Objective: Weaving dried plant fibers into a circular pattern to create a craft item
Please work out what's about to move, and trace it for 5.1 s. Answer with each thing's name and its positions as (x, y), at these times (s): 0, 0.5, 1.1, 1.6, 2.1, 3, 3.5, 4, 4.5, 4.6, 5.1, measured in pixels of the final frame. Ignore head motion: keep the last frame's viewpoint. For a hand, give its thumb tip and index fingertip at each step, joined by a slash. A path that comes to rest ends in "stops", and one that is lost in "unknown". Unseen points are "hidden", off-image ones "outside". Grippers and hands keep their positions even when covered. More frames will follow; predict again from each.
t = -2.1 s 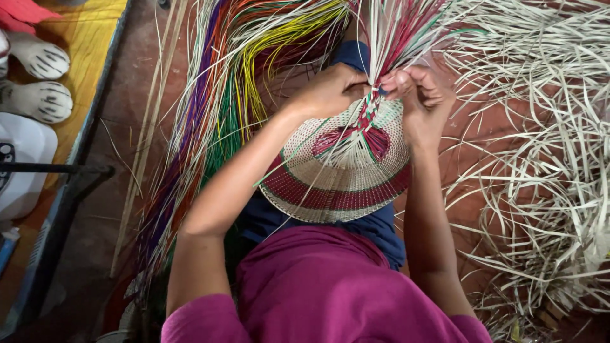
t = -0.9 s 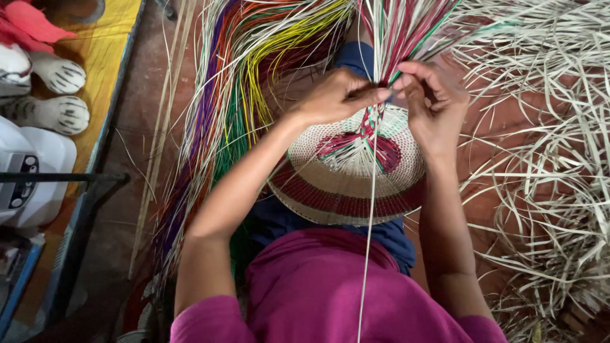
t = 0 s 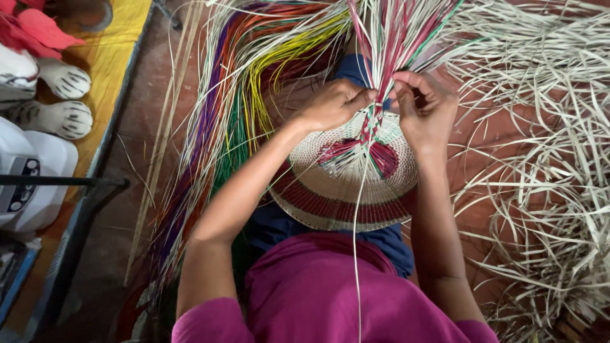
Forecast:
left hand: (371, 99)/(346, 117) (377, 98)/(352, 118) (381, 105)/(355, 122) (379, 103)/(352, 119) (377, 103)/(352, 119) (385, 113)/(387, 110) (374, 116)/(378, 117) (381, 104)/(355, 118) stops
right hand: (393, 85)/(390, 78) (386, 86)/(395, 79) (386, 91)/(393, 89) (398, 96)/(392, 88) (383, 91)/(393, 88) (389, 85)/(390, 84) (386, 100)/(394, 99) (397, 93)/(397, 88) (403, 89)/(404, 90) (405, 90)/(407, 94) (392, 98)/(397, 99)

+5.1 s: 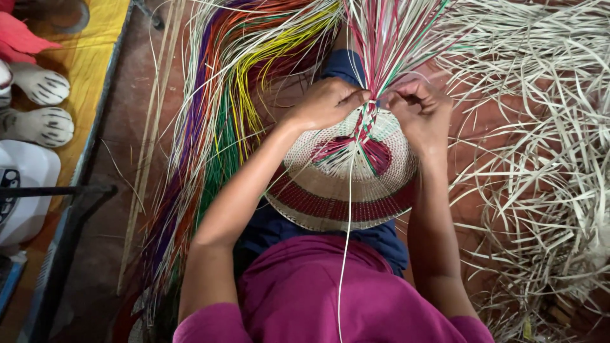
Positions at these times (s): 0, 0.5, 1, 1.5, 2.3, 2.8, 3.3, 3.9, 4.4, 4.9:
round woven fan with loose fiber ends: (345, 165) (345, 166) (348, 165) (349, 167) (351, 167) (350, 166) (349, 164) (358, 166) (366, 166) (355, 165)
left hand: (365, 101)/(344, 117) (372, 117)/(364, 119) (371, 103)/(354, 118) (380, 113)/(364, 125) (382, 101)/(358, 121) (379, 105)/(357, 119) (378, 102)/(365, 117) (389, 116)/(375, 119) (397, 121)/(388, 125) (385, 107)/(379, 122)
right hand: (381, 94)/(386, 95) (381, 96)/(394, 98) (412, 97)/(416, 115) (391, 84)/(396, 82) (402, 90)/(405, 92) (411, 90)/(414, 93) (408, 96)/(414, 97) (407, 113)/(406, 112) (404, 106)/(410, 107) (388, 127)/(397, 130)

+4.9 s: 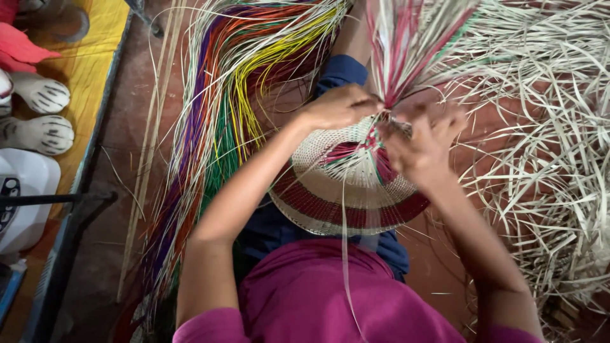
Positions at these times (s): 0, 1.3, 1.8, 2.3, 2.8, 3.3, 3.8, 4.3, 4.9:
left hand: (382, 112)/(377, 126) (382, 114)/(386, 117) (384, 113)/(383, 119) (383, 116)/(377, 125) (386, 119)/(373, 128) (384, 111)/(370, 125) (386, 111)/(371, 125) (388, 119)/(370, 129) (389, 123)/(373, 128)
right hand: (386, 131)/(395, 135) (405, 104)/(408, 107) (407, 113)/(413, 104) (391, 102)/(397, 98) (403, 114)/(412, 114) (399, 103)/(405, 110) (407, 105)/(405, 107) (407, 105)/(411, 105) (435, 93)/(441, 94)

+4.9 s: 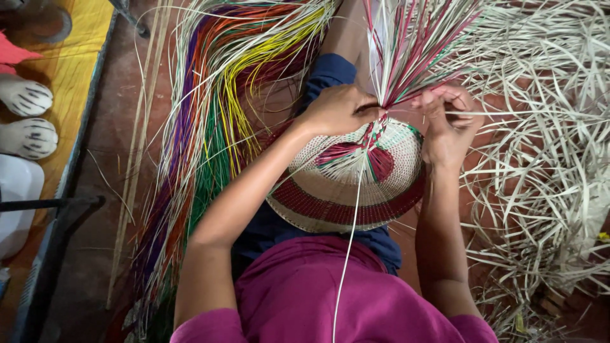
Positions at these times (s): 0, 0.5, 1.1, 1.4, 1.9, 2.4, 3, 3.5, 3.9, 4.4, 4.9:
round woven fan with loose fiber ends: (347, 169) (349, 168) (352, 169) (347, 166) (354, 170) (351, 171) (355, 170) (347, 169) (351, 170) (348, 170) (384, 174)
left hand: (380, 120)/(365, 126) (378, 118)/(366, 124) (388, 112)/(369, 123) (374, 114)/(365, 119) (382, 121)/(366, 127) (381, 122)/(365, 128) (384, 123)/(367, 131) (381, 118)/(368, 123) (382, 119)/(370, 124) (377, 113)/(356, 126) (407, 112)/(374, 112)
right hand: (424, 90)/(430, 90) (449, 81)/(446, 84) (430, 81)/(416, 89) (374, 194)/(367, 204) (404, 178)/(407, 166) (399, 126)/(400, 118) (402, 124)/(397, 124) (401, 148)/(394, 134) (393, 105)/(392, 105) (385, 112)/(390, 113) (444, 175)/(452, 151)

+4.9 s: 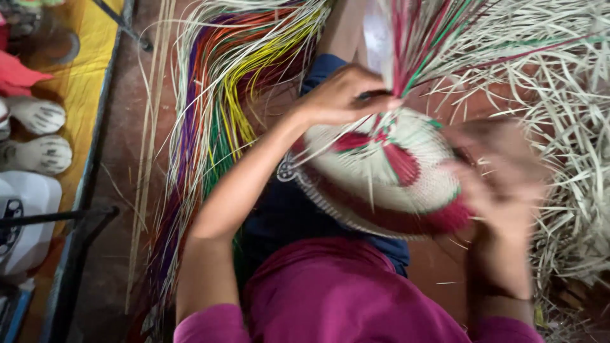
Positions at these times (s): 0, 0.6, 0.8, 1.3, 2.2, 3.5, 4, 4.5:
round woven fan with loose fiber ends: (379, 170) (404, 179) (398, 179) stops
left hand: (398, 106)/(366, 109) (431, 118)/(434, 121) (416, 115)/(432, 110) (421, 121)/(431, 113) (418, 112)/(421, 110) (431, 122)/(434, 108) (431, 121)/(432, 109) (419, 125)/(430, 111)
right hand: (437, 168)/(445, 142) (477, 114)/(468, 101) (479, 116)/(475, 103) (462, 71)/(470, 62) (379, 174)/(378, 181) (456, 109)/(453, 112) (450, 114)/(451, 109) (436, 124)/(439, 119)

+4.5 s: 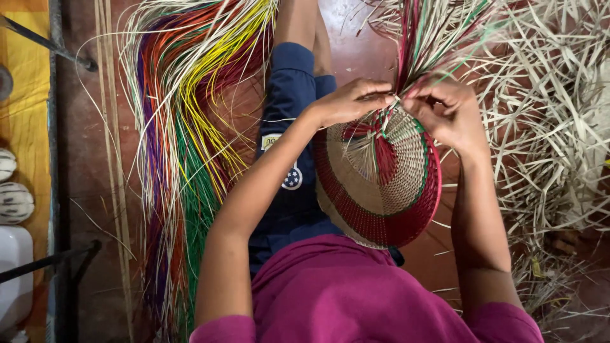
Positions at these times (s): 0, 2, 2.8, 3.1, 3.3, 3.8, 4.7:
round woven fan with loose fiber ends: (377, 171) (313, 170) (316, 174) (313, 173) (312, 172) (311, 173) (293, 170)
left hand: (387, 107)/(397, 89) (301, 90)/(318, 78) (304, 96)/(312, 103) (300, 94)/(309, 102) (301, 95)/(311, 100) (299, 93)/(306, 99) (286, 92)/(289, 93)

